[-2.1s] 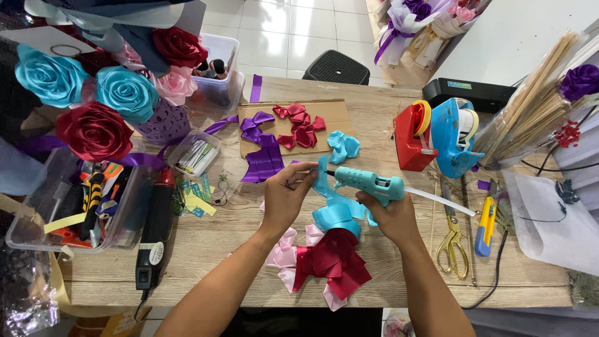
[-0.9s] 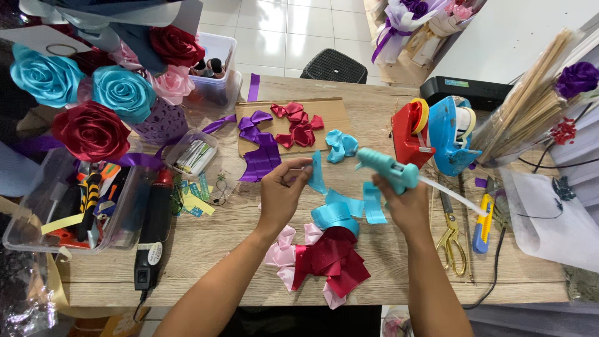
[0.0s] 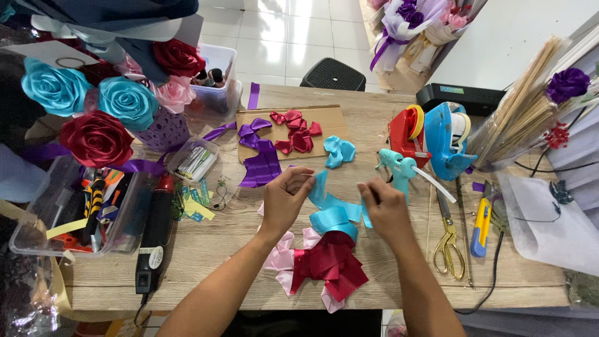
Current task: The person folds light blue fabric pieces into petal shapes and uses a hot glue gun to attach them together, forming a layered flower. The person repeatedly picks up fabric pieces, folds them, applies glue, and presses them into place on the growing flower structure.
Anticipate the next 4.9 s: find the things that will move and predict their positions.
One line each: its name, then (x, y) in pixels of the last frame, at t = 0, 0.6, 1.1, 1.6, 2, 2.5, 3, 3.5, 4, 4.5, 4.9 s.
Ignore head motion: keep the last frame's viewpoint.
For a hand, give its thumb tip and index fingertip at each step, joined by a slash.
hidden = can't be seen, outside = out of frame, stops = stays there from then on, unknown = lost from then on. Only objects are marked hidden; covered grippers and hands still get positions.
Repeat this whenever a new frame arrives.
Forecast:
light blue ribbon piece: (319, 187) (336, 202) (332, 199) (328, 198) (333, 199) (333, 200) (330, 201) (317, 191) (329, 182) stops
left hand: (315, 181)/(313, 171) (331, 201)/(333, 187) (327, 193)/(325, 180) (328, 192)/(324, 176) (330, 195)/(323, 178) (333, 197)/(323, 172) (330, 195)/(319, 168) (313, 178)/(302, 162) (329, 196)/(319, 166) (329, 201)/(318, 168) (333, 202)/(318, 167)
right hand: (361, 183)/(363, 196) (338, 197)/(337, 193) (337, 195)/(334, 192) (346, 198)/(331, 191) (334, 201)/(336, 192) (335, 199)/(336, 197) (344, 196)/(337, 193) (328, 209)/(321, 213) (339, 200)/(336, 206) (341, 199)/(336, 201) (337, 201)/(335, 201)

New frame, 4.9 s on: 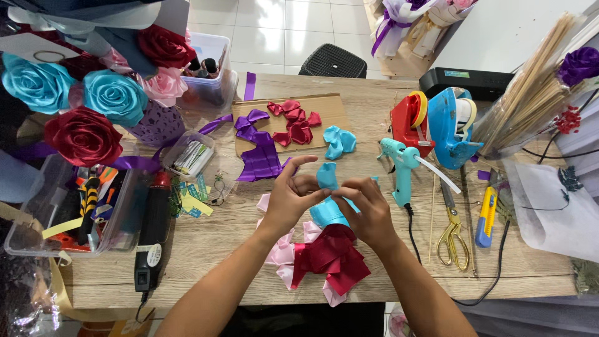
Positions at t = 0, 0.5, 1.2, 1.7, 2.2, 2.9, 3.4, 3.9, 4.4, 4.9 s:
light blue ribbon piece: (327, 176) (333, 187) (334, 189) (333, 183) (330, 179) (331, 188) (340, 181) (337, 182) (336, 182) (335, 187)
left hand: (332, 195)/(316, 159) (335, 203)/(327, 162) (335, 203)/(323, 167) (335, 195)/(317, 160) (335, 194)/(319, 161) (325, 182)/(311, 162) (334, 191)/(317, 159) (332, 193)/(318, 160) (329, 193)/(313, 160) (326, 194)/(316, 168)
right hand: (335, 194)/(333, 194) (337, 200)/(348, 191) (331, 202)/(337, 192) (338, 188)/(337, 187) (343, 187)/(339, 180) (338, 191)/(338, 187) (348, 185)/(347, 174) (370, 174)/(356, 167) (362, 173)/(356, 179) (344, 184)/(342, 178)

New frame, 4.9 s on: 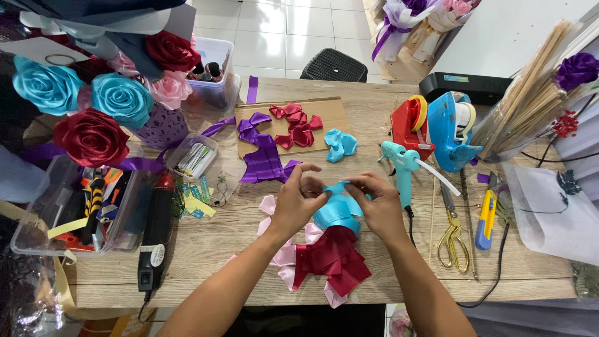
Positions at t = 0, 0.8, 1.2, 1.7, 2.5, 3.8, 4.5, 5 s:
teal hot glue gun: (403, 164) (403, 164) (403, 164) (403, 164) (392, 171) (371, 180) (371, 180) (366, 183)
light blue ribbon piece: hidden (335, 199) (326, 189) (330, 195) (319, 186) (319, 189) (309, 169) (300, 163)
left hand: (328, 196)/(318, 170) (333, 200)/(332, 194) (323, 189)/(323, 182) (326, 189)/(320, 174) (317, 177)/(307, 179) (317, 178)/(317, 170) (307, 173)/(299, 153) (298, 167)/(288, 149)
right hand: (346, 186)/(344, 180) (364, 172)/(360, 169) (351, 189)/(352, 186) (386, 179)/(403, 205) (373, 177)/(369, 175) (357, 187)/(374, 208) (353, 185)/(359, 197) (351, 192)/(361, 202)

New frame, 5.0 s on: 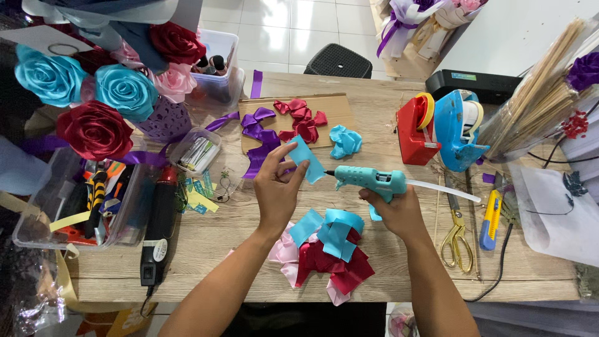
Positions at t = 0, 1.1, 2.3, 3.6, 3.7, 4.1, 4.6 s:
teal hot glue gun: (373, 181) (395, 167) (405, 164) stops
light blue ribbon piece: (306, 159) (315, 166) (345, 198) (339, 204) stops
left hand: (304, 163)/(295, 145) (314, 169)/(304, 147) (345, 200)/(346, 180) (334, 182)/(333, 180) (336, 184)/(335, 179) (340, 193)/(336, 175) (341, 191)/(336, 175)
right hand: (357, 189)/(367, 200) (377, 173)/(391, 187) (349, 190)/(352, 183) (345, 197)/(342, 190) (346, 196)/(342, 192) (346, 195)/(347, 180) (340, 199)/(341, 192)

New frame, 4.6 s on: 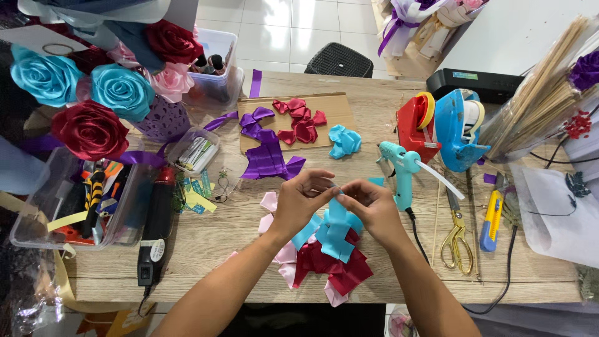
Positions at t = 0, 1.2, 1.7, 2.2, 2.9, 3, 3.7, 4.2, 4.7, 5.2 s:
light blue ribbon piece: (337, 203) (334, 182) (333, 180) (343, 176) (348, 176) (347, 177) (351, 181) (351, 177) (354, 183) (348, 184)
right hand: (337, 199)/(339, 192) (355, 182)/(358, 169) (343, 192)/(336, 189) (343, 193)/(341, 188) (342, 191)/(348, 186) (342, 192)/(352, 188) (345, 187)/(347, 186) (343, 190)/(345, 189) (363, 179)/(361, 174) (353, 180)/(356, 181)

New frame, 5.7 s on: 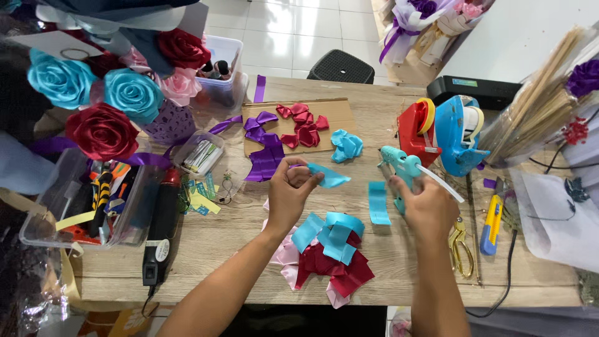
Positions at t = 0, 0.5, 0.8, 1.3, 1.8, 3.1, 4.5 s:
teal hot glue gun: (403, 167) (409, 157) (381, 174) (368, 185) (365, 183) (374, 184) (366, 184)
light blue ribbon piece: (328, 176) (329, 179) (324, 176) (321, 177) (323, 179) (311, 162) (311, 161)
left hand: (321, 176)/(308, 166) (322, 175)/(317, 170) (313, 172)/(316, 161) (313, 173)/(314, 160) (315, 176)/(318, 162) (313, 178)/(302, 152) (314, 177)/(305, 149)
right hand: (391, 178)/(412, 191) (396, 169)/(402, 168) (363, 184)/(359, 178) (356, 196)/(362, 202) (349, 195)/(365, 212) (355, 192)/(357, 205) (351, 194)/(361, 209)

